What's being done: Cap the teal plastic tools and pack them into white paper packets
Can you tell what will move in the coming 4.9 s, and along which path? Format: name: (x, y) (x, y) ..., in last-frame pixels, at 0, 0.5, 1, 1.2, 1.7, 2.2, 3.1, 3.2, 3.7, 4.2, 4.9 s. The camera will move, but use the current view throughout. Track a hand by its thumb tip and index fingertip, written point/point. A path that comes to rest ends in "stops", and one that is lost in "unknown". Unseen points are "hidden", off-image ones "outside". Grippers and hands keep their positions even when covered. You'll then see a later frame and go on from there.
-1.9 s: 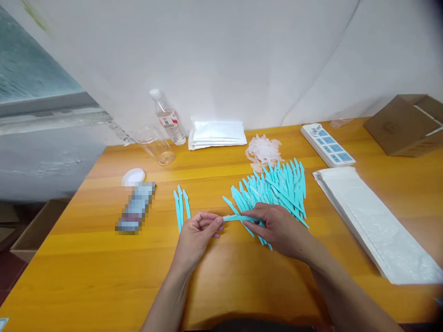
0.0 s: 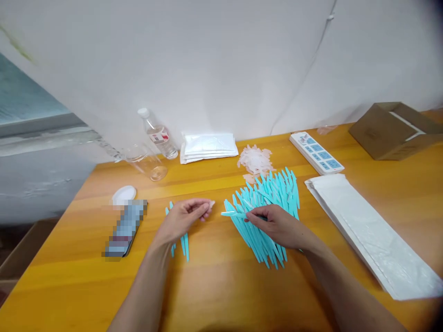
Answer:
teal plastic tool: (240, 215) (229, 228) (208, 235) (194, 236) (185, 215) stops
teal plastic tool: hidden hidden hidden hidden hidden (242, 228) (268, 204) (268, 203) (246, 218) (224, 234) (228, 223)
translucent plastic cap: (211, 204) (213, 226) (196, 212) (192, 211) (185, 209) (185, 209) hidden hidden hidden hidden hidden
translucent plastic cap: hidden hidden hidden hidden hidden hidden hidden hidden (219, 215) (219, 227) (210, 223)
left hand: (210, 204)/(213, 206) (209, 229)/(214, 225) (201, 215)/(199, 210) (194, 216)/(191, 211) (190, 235)/(189, 217) (225, 212)/(230, 209) (249, 175)/(247, 174) (248, 176)/(246, 176) (214, 216)/(218, 212) (215, 226)/(217, 223) (204, 226)/(201, 220)
right hand: (248, 215)/(252, 230) (238, 226)/(241, 238) (224, 242)/(238, 261) (229, 241)/(239, 254) (234, 247)/(243, 259) (241, 235)/(244, 237) (264, 208)/(266, 222) (264, 207)/(264, 219) (251, 218)/(250, 227) (228, 227)/(229, 235) (238, 223)/(238, 225)

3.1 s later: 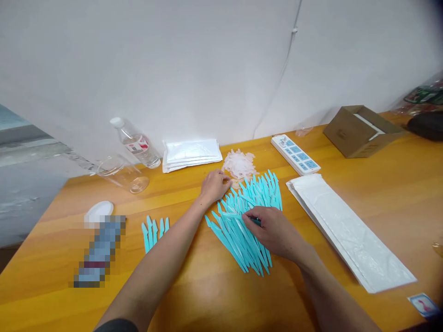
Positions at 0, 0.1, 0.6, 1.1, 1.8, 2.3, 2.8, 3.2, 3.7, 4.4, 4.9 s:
teal plastic tool: (242, 217) (242, 215) (226, 229) (209, 245) (213, 233) (211, 237) (212, 237) (211, 241) (179, 256) (167, 237) (167, 237)
teal plastic tool: hidden hidden hidden hidden hidden hidden hidden hidden hidden (240, 268) (209, 257)
translucent plastic cap: hidden hidden (201, 227) (202, 240) (192, 236) (192, 237) (192, 236) (201, 238) (177, 227) (172, 224) (172, 224)
left hand: (233, 181)/(232, 180) (232, 182)/(230, 182) (196, 229)/(201, 223) (197, 239)/(200, 235) (185, 240)/(183, 233) (188, 240)/(186, 235) (186, 240)/(182, 234) (199, 240)/(194, 232) (180, 236)/(180, 235) (201, 238)/(203, 229) (193, 257)/(200, 259)
right hand: (246, 216)/(250, 229) (246, 215)/(248, 226) (234, 227)/(235, 236) (208, 240)/(211, 248) (222, 234)/(222, 235) (220, 237)/(218, 232) (220, 237)/(219, 236) (215, 242)/(214, 240) (185, 264)/(191, 270) (235, 263)/(234, 265) (218, 267)/(217, 260)

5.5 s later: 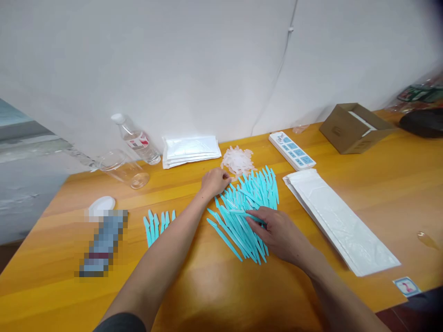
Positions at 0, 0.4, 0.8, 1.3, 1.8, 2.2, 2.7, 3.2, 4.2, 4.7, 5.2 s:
teal plastic tool: (245, 214) (231, 221) (213, 239) (217, 237) (215, 239) (204, 244) (178, 240) (173, 225) stops
teal plastic tool: hidden hidden hidden hidden hidden hidden hidden hidden (234, 222) (229, 235) (236, 222)
translucent plastic cap: hidden (207, 213) (199, 242) (196, 239) (202, 241) (191, 237) (172, 219) (172, 218) (172, 218) hidden hidden
left hand: (233, 178)/(231, 179) (207, 213)/(209, 212) (198, 241)/(200, 237) (200, 241)/(201, 238) (202, 244)/(203, 242) (202, 238)/(206, 238) (178, 229)/(177, 231) (200, 256)/(201, 253) (219, 279)/(223, 277) (186, 209)/(188, 211) (232, 179)/(231, 181)
right hand: (249, 218)/(245, 219) (235, 224)/(233, 226) (219, 239)/(223, 244) (222, 238)/(227, 246) (224, 240)/(229, 249) (209, 249)/(208, 255) (213, 266)/(220, 280) (224, 244)/(227, 249) (227, 226)/(228, 233) (232, 233)/(236, 240) (240, 222)/(241, 227)

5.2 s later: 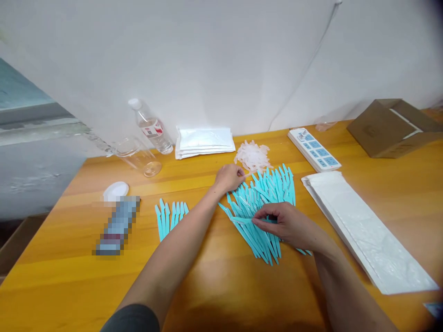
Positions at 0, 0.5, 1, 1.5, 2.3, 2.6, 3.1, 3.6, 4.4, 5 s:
teal plastic tool: (249, 220) (239, 230) (229, 235) (211, 239) (192, 229) (192, 229) (192, 229) (192, 229) (192, 229) hidden
translucent plastic cap: hidden (210, 226) (214, 234) (202, 232) (191, 207) (191, 207) (191, 207) (191, 207) hidden hidden
left hand: (246, 176)/(244, 177) (204, 230)/(207, 227) (205, 239)/(208, 235) (209, 237)/(210, 232) (167, 239)/(171, 229) (167, 243)/(171, 230) (169, 246)/(172, 232) (184, 257)/(188, 240) (227, 222)/(234, 219) (250, 166)/(253, 166)
right hand: (255, 222)/(254, 226) (242, 232)/(245, 236) (235, 238)/(246, 252) (217, 243)/(222, 260) (200, 234)/(209, 242) (202, 253)/(210, 261) (205, 265)/(213, 275) (204, 268)/(212, 276) (242, 236)/(241, 236) (274, 224)/(273, 234)

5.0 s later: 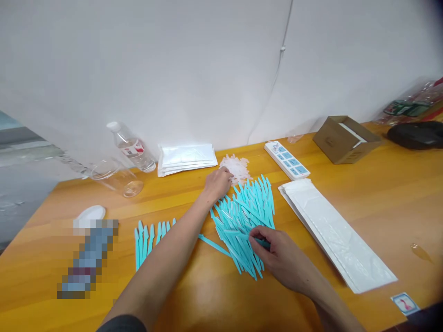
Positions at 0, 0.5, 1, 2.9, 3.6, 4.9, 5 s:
teal plastic tool: (248, 237) (238, 232) (209, 253) (172, 232) (172, 232) (214, 290) hidden
translucent plastic cap: hidden (204, 212) (179, 257) (172, 226) (172, 226) hidden hidden
white paper packet: (339, 234) (339, 234) (339, 234) (336, 228) (259, 299) (252, 288) (252, 288)
left hand: (231, 180)/(235, 179) (203, 208)/(202, 202) (175, 258)/(175, 255) (185, 249)/(184, 241) (212, 308)/(223, 284) (209, 307)/(211, 289) (203, 307)/(207, 284)
right hand: (252, 236)/(252, 246) (238, 233)/(239, 241) (210, 257)/(212, 265) (313, 213)/(322, 206) (250, 327)/(233, 285) (234, 302)/(225, 247) (237, 304)/(225, 249)

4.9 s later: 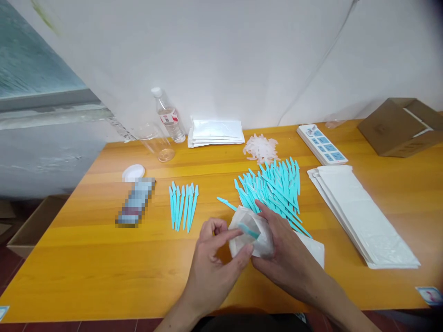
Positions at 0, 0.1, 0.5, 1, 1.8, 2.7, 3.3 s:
teal plastic tool: (190, 207) (190, 207) (190, 207) (190, 207) (190, 207) (193, 199) hidden
teal plastic tool: (193, 207) (193, 207) (195, 199) (212, 214) hidden hidden hidden
white paper packet: (273, 244) (273, 245) (264, 248) (269, 237) (266, 238) (321, 280) (291, 291)
left hand: (242, 242)/(242, 232) (236, 241)/(240, 228) (196, 206)/(192, 208) (213, 221)/(217, 223) (187, 211)/(188, 214) (192, 199)/(191, 203) (181, 220)/(187, 210)
right hand: (258, 249)/(255, 205) (260, 251)/(256, 207) (256, 259)/(244, 214) (257, 246)/(254, 203) (254, 251)/(247, 208) (273, 283)/(329, 212) (264, 284)/(292, 214)

